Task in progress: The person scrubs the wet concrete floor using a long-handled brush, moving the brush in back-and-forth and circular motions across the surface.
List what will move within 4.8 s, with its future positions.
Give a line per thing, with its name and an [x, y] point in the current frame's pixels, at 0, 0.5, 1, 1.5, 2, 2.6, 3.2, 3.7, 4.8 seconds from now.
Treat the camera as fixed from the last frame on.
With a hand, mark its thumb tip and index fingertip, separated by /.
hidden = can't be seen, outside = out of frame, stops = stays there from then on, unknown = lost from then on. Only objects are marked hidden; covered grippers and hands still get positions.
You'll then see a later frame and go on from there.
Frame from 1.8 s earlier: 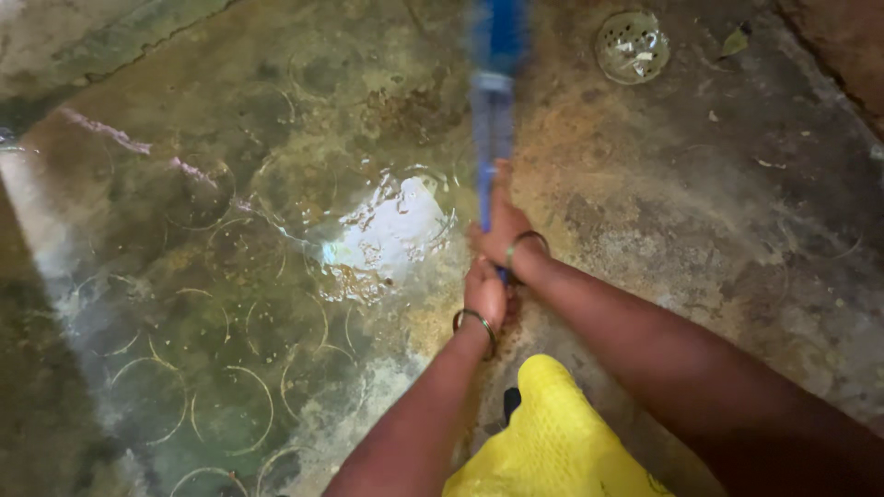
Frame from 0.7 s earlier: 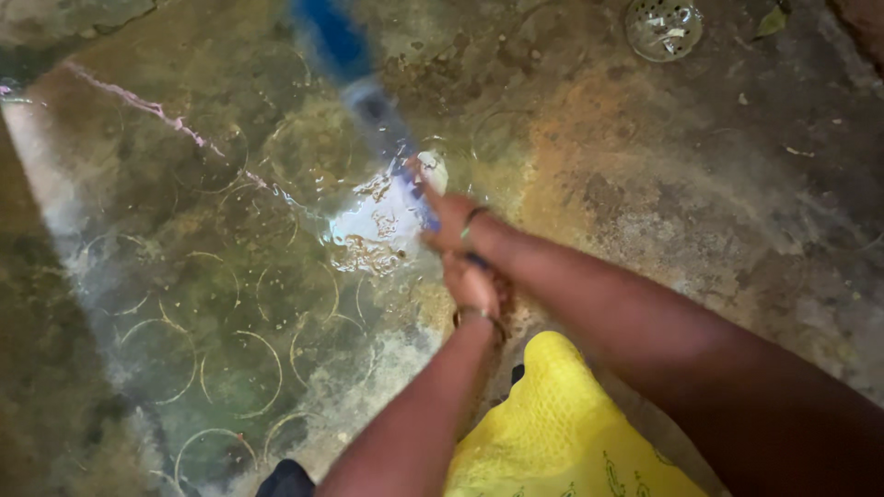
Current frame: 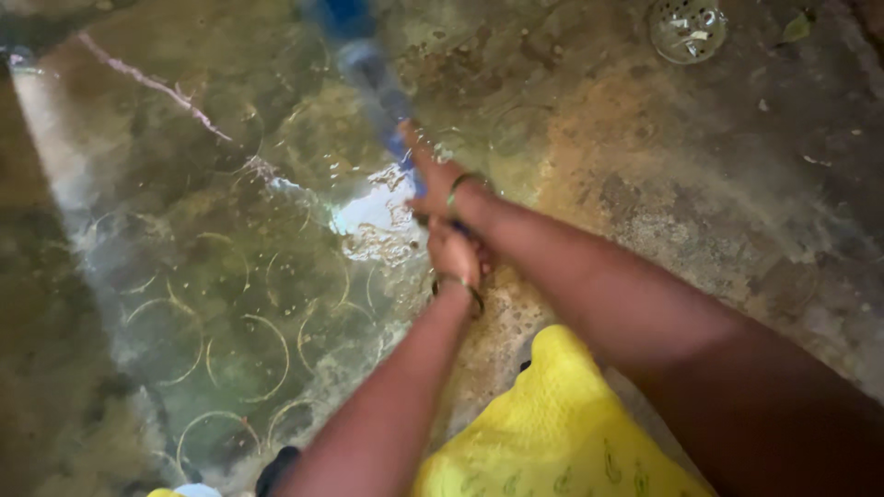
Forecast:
blue long-handled scrub brush: [384, 105] [265, 116] [352, 108] [175, 163] [100, 224] [92, 231] [426, 154] [495, 169] [519, 170]
left hand: [432, 213]/[462, 225] [313, 205]/[335, 233] [323, 219]/[350, 246] [242, 249]/[286, 259] [229, 265]/[273, 266] [213, 286]/[257, 289] [361, 240]/[372, 275] [430, 256]/[441, 294] [465, 257]/[471, 293]
right hand: [411, 195]/[417, 115] [291, 201]/[288, 114] [324, 197]/[356, 126] [245, 239]/[224, 170] [198, 274]/[147, 207] [189, 283]/[135, 216] [377, 212]/[427, 166] [448, 231]/[475, 219] [465, 220]/[485, 210]

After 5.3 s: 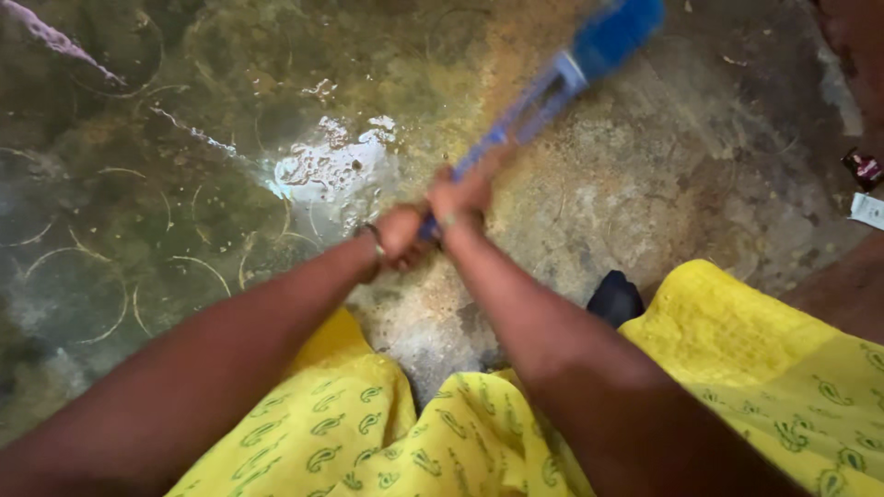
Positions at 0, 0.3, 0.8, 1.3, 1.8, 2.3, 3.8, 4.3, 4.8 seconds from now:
blue long-handled scrub brush: [532, 110] [306, 20] [282, 43] [352, 58] [179, 81] [82, 140] [230, 52] outside outside
left hand: [426, 191]/[431, 231] [352, 135]/[386, 166] [332, 186]/[362, 210] [327, 195]/[353, 221] [281, 196]/[317, 206] [250, 210]/[286, 218] [334, 149]/[371, 160] [447, 136]/[469, 156] [517, 54]/[535, 82]
right hand: [443, 161]/[490, 146] [336, 111]/[348, 24] [306, 159]/[314, 75] [327, 161]/[369, 92] [250, 173]/[228, 97] [209, 208]/[161, 137] [305, 145]/[280, 70] [427, 101]/[436, 14] [500, 21]/outside

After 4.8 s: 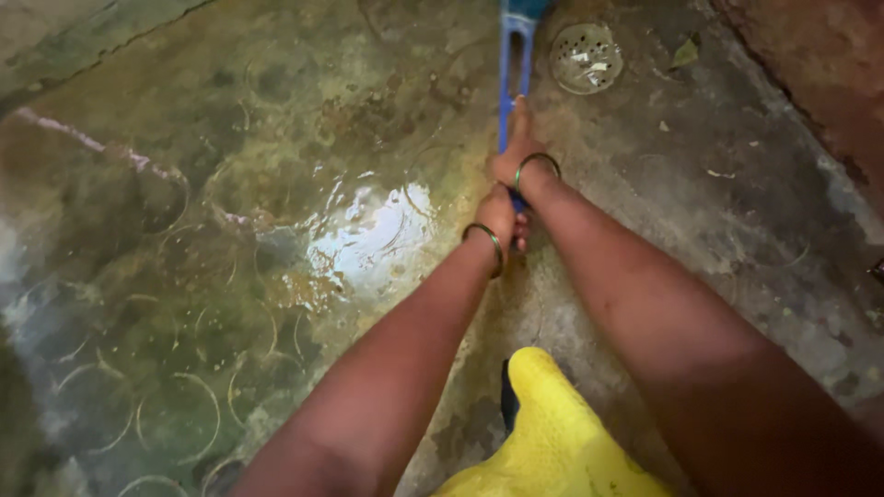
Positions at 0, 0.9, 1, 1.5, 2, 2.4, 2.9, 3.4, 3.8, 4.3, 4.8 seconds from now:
blue long-handled scrub brush: [514, 76] [485, 76] [413, 105] [500, 33] [536, 8] [418, 51] [395, 66] [520, 47] [500, 33] [403, 105] [460, 102]
left hand: [491, 188]/[509, 211] [486, 193]/[507, 215] [463, 213]/[491, 232] [498, 147]/[516, 168] [528, 126]/[539, 141] [497, 152]/[516, 163] [486, 163]/[501, 169] [524, 168]/[536, 174] [533, 147]/[542, 157] [488, 195]/[512, 201] [505, 232]/[518, 248]
right hand: [475, 162]/[504, 96] [473, 162]/[498, 97] [436, 202]/[437, 133] [483, 126]/[516, 69] [503, 81]/[543, 11] [451, 128]/[460, 54] [447, 132]/[463, 65] [489, 141]/[516, 76] [505, 108]/[536, 49] [452, 177]/[462, 116] [480, 192]/[494, 134]

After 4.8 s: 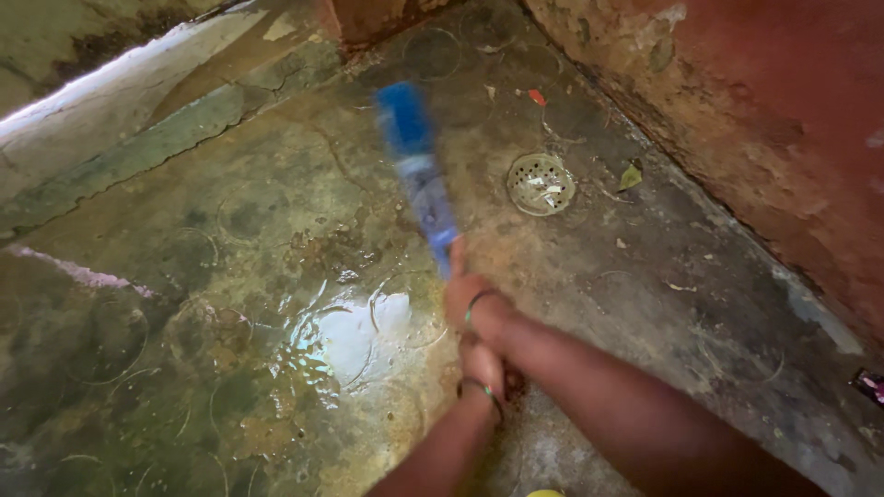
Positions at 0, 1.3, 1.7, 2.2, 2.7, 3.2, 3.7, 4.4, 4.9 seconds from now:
blue long-handled scrub brush: [432, 207] [445, 169] [440, 147] [343, 210] [411, 167] [483, 139] [487, 133] [488, 166] [480, 209]
left hand: [485, 328]/[499, 344] [486, 284]/[500, 295] [482, 235]/[498, 244] [465, 257]/[483, 259] [467, 258]/[487, 260] [474, 221]/[488, 236] [482, 222]/[493, 239] [474, 269]/[486, 280] [479, 324]/[488, 336]
right hand: [457, 290]/[467, 235] [450, 251]/[467, 199] [443, 217]/[460, 178] [398, 261]/[396, 212] [432, 235]/[452, 189] [461, 189]/[495, 163] [465, 190]/[492, 159] [459, 231]/[497, 196] [458, 284]/[476, 241]

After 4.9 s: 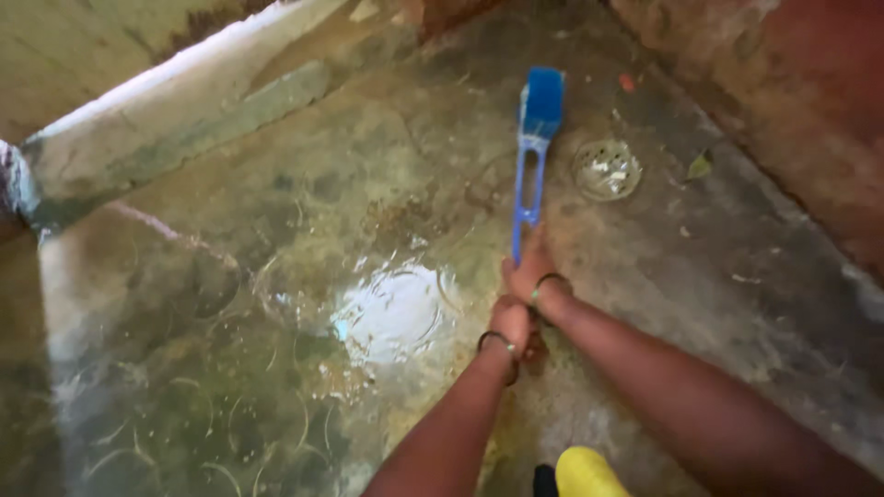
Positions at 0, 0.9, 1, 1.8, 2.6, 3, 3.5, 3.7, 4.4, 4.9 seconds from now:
blue long-handled scrub brush: [529, 186] [649, 259] [613, 216] [688, 325] [640, 257] [697, 332] [710, 325] [705, 327] [635, 235] [692, 270]
left hand: [519, 299]/[528, 311] [559, 306]/[564, 327] [551, 293]/[562, 313] [573, 356]/[559, 366] [559, 324]/[554, 344] [581, 357]/[558, 367] [588, 352]/[574, 363] [584, 351]/[568, 360] [565, 313]/[545, 319] [586, 314]/[570, 324]
right hand: [501, 259]/[522, 218] [568, 285]/[601, 278] [561, 274]/[578, 268] [594, 331]/[619, 345] [564, 296]/[568, 302] [601, 334]/[604, 345] [611, 334]/[611, 342] [602, 322]/[601, 331] [570, 279]/[573, 283] [605, 277]/[601, 287]

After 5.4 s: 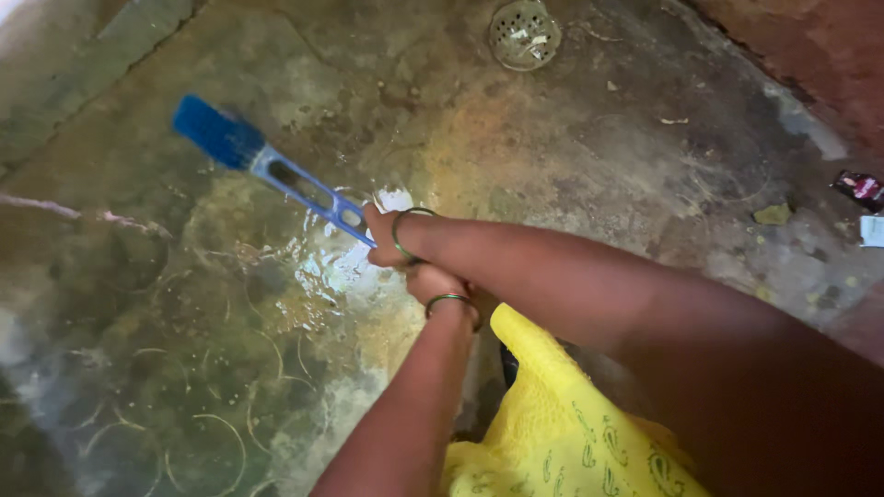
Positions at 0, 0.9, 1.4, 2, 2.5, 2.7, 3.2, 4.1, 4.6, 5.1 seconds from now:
blue long-handled scrub brush: [307, 191] [282, 229] [408, 74] [678, 243] [447, 29] [297, 64] [88, 270] [118, 251] [152, 221] [88, 294]
left hand: [425, 234]/[452, 237] [406, 271]/[432, 275] [447, 170]/[462, 197] [536, 231]/[550, 267] [430, 133]/[439, 172] [316, 165]/[340, 192] [174, 335]/[211, 330] [221, 318]/[239, 315] [231, 312]/[244, 313] [223, 339]/[244, 334]
right hand: [378, 250]/[377, 206] [348, 280]/[342, 229] [413, 141]/[431, 113] [592, 253]/[582, 270] [422, 93]/[424, 112] [294, 132]/[313, 144] [143, 316]/[170, 265] [184, 303]/[167, 240] [198, 276]/[184, 212] [176, 340]/[140, 278]

